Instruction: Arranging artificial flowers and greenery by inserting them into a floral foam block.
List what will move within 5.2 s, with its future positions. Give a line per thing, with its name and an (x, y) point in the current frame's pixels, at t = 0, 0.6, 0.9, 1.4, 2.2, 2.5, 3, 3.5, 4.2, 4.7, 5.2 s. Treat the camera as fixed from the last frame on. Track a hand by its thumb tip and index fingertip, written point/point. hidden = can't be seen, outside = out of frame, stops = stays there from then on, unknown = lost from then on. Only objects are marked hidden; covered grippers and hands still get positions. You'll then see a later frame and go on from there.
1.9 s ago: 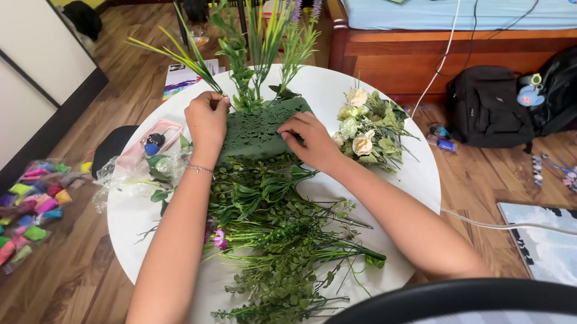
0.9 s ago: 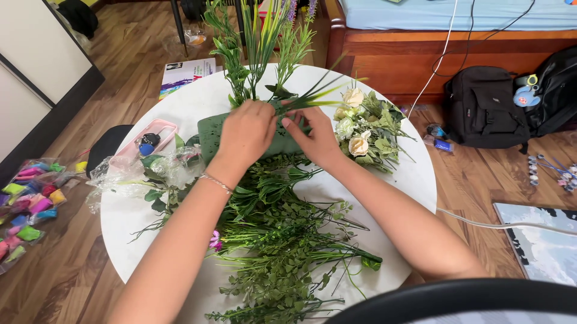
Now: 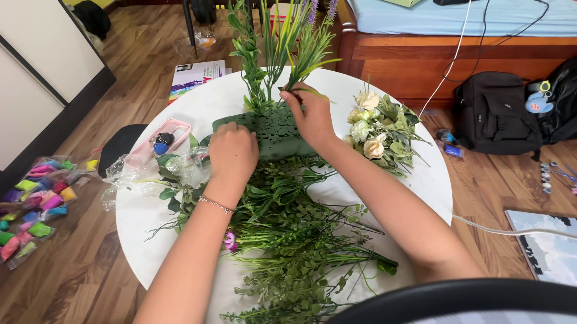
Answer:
yellow-green grass sprig: (305, 67) (302, 66) (299, 71) (297, 76) stops
leafy green sprig: (275, 192) (275, 192) (275, 192) (275, 192) (275, 192) (273, 192) (294, 74) (246, 81) (289, 67) (388, 30) (259, 66)
left hand: (253, 135)/(241, 138) (254, 135)/(242, 141) (255, 135)/(242, 141) (255, 135)/(242, 141) (230, 137)/(242, 90) (259, 126)/(265, 122) (247, 116)/(269, 114) (295, 137)/(298, 129) (220, 103)/(263, 109) (249, 106)/(270, 117) (287, 129)/(289, 122)
right hand: (284, 93)/(284, 97) (283, 94)/(285, 101) (276, 101)/(282, 109) (284, 108)/(290, 109) (333, 184)/(327, 171) (325, 177)/(324, 177) (348, 116)/(343, 116) (300, 136)/(295, 137) (315, 130)/(308, 116) (360, 93)/(362, 80) (295, 142)/(293, 135)

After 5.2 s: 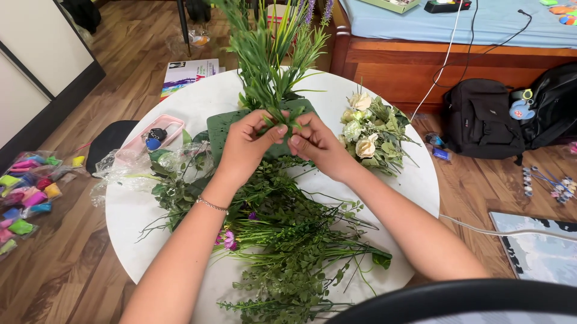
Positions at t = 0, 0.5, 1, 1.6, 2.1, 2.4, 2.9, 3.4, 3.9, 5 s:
leafy green sprig: (259, 63) (171, 37) (209, 44) (208, 49) (208, 46) (216, 48) (220, 53) (219, 55) (223, 59) (223, 59)
left hand: (286, 126)/(288, 118) (206, 83)/(205, 82) (230, 87)/(230, 85) (228, 90)/(227, 97) (231, 91)/(229, 98) (232, 96)/(231, 94) (233, 98)/(233, 95) (232, 100)/(234, 98) (216, 101)/(200, 81) (210, 118)/(231, 117)
right hand: (292, 139)/(291, 132) (291, 143)/(285, 126) (291, 144)/(285, 128) (292, 145)/(285, 133) (292, 144)/(284, 135) (291, 144)/(284, 135) (292, 145)/(284, 136) (292, 144)/(284, 137) (292, 144)/(283, 136) (296, 183)/(294, 183)

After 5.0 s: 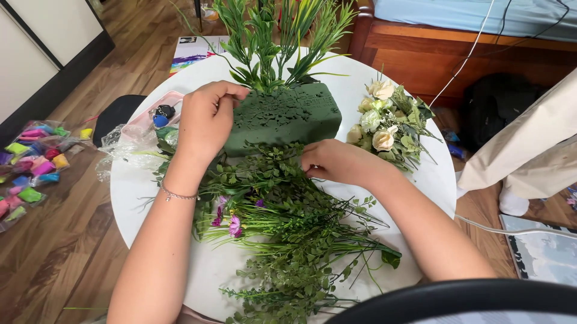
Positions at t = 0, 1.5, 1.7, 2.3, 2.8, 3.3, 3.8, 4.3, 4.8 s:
leafy green sprig with long tendrils: hidden (116, 25) (153, 6) (182, 9) (187, 15) (199, 22) (200, 28) (197, 35) (197, 35)
left hand: (222, 97)/(244, 97) (172, 60)/(181, 68) (196, 48)/(204, 64) (216, 52)/(222, 62) (222, 61)/(227, 61) (231, 67)/(234, 66) (231, 74)/(236, 78) (235, 112)/(218, 107) (213, 125)/(221, 108)
right hand: (308, 172)/(306, 172) (310, 131)/(301, 122) (307, 133)/(301, 127) (309, 131)/(305, 129) (308, 133)/(306, 132) (306, 133)/(306, 135) (307, 134)/(306, 136) (316, 172)/(312, 174) (316, 182)/(315, 181)

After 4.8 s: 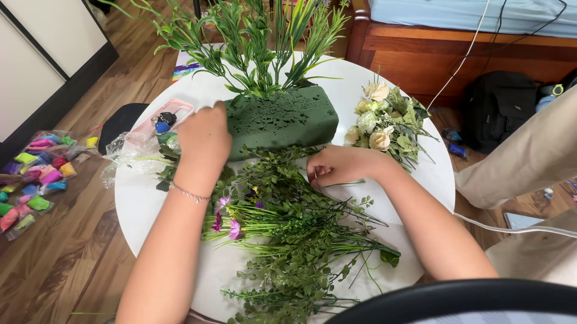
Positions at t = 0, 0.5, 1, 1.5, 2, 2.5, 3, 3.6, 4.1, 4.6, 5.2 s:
small round-leaf fern sprig: hidden hidden hidden hidden (310, 151) (327, 159) (333, 99) (326, 103) (385, 80) (337, 64) (342, 62)
left hand: (211, 130)/(219, 113) (254, 125)/(253, 134) (272, 132)/(273, 133) (268, 124)/(266, 129) (264, 120)/(263, 126) (267, 122)/(267, 128) (302, 151)/(304, 153) (296, 152)/(298, 157) (269, 113)/(270, 113) (264, 120)/(262, 121) (260, 118)/(258, 120)
right hand: (313, 183)/(313, 182) (327, 197)/(325, 188) (326, 174)/(324, 173) (272, 223)/(268, 199) (345, 184)/(347, 180) (336, 169)/(335, 174) (317, 125)/(315, 128) (303, 142)/(306, 139) (352, 90)/(353, 93) (307, 78)/(309, 81) (310, 78)/(311, 84)

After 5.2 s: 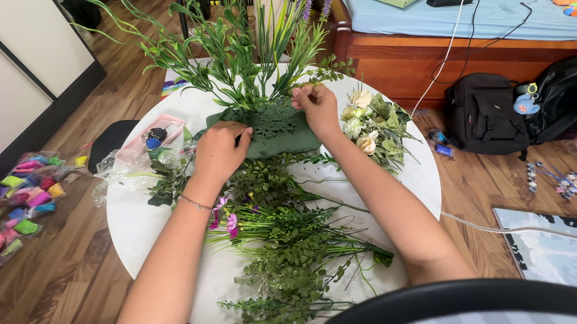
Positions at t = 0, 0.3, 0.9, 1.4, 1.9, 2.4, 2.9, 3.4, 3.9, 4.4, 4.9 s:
small round-leaf fern sprig: (325, 72) (347, 68) (316, 165) stops
narrow green spike sprig: (299, 217) (299, 217) (299, 217) (299, 217) (290, 221) (293, 131) (328, 77) (322, 64) (321, 67) (312, 72) (313, 75)
right hand: (295, 88)/(297, 94) (316, 81)/(316, 88) (335, 185)/(341, 182) (319, 209)/(318, 207) (313, 222)/(323, 208) (308, 163)/(308, 164) (299, 96)/(298, 95) (296, 88)/(294, 93) (293, 88)/(293, 94) (282, 97)/(283, 103) (289, 98)/(294, 94)

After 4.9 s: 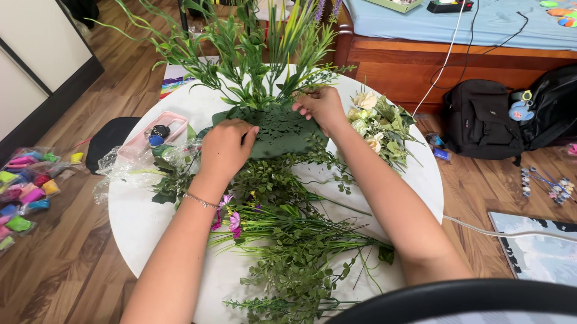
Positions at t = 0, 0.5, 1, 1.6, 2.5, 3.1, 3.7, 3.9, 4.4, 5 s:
bushy round-leaf fern stem: (299, 244) (299, 244) (299, 244) (299, 244) (299, 244) (299, 244) (299, 244) (299, 244) (303, 245) (286, 158)
left hand: (254, 126)/(253, 134) (256, 128)/(254, 136) (255, 127)/(253, 138) (255, 127)/(252, 141) (255, 128)/(253, 139) (255, 128)/(253, 138) (255, 129)/(253, 136) (256, 129)/(254, 138) (256, 129)/(253, 143) (242, 113)/(243, 129)
right hand: (296, 98)/(301, 94) (305, 104)/(303, 104) (304, 113)/(297, 102) (290, 125)/(287, 109) (294, 122)/(293, 101) (298, 118)/(299, 101) (320, 114)/(314, 121) (335, 112)/(328, 121) (329, 232)/(337, 221) (320, 137)/(314, 145)

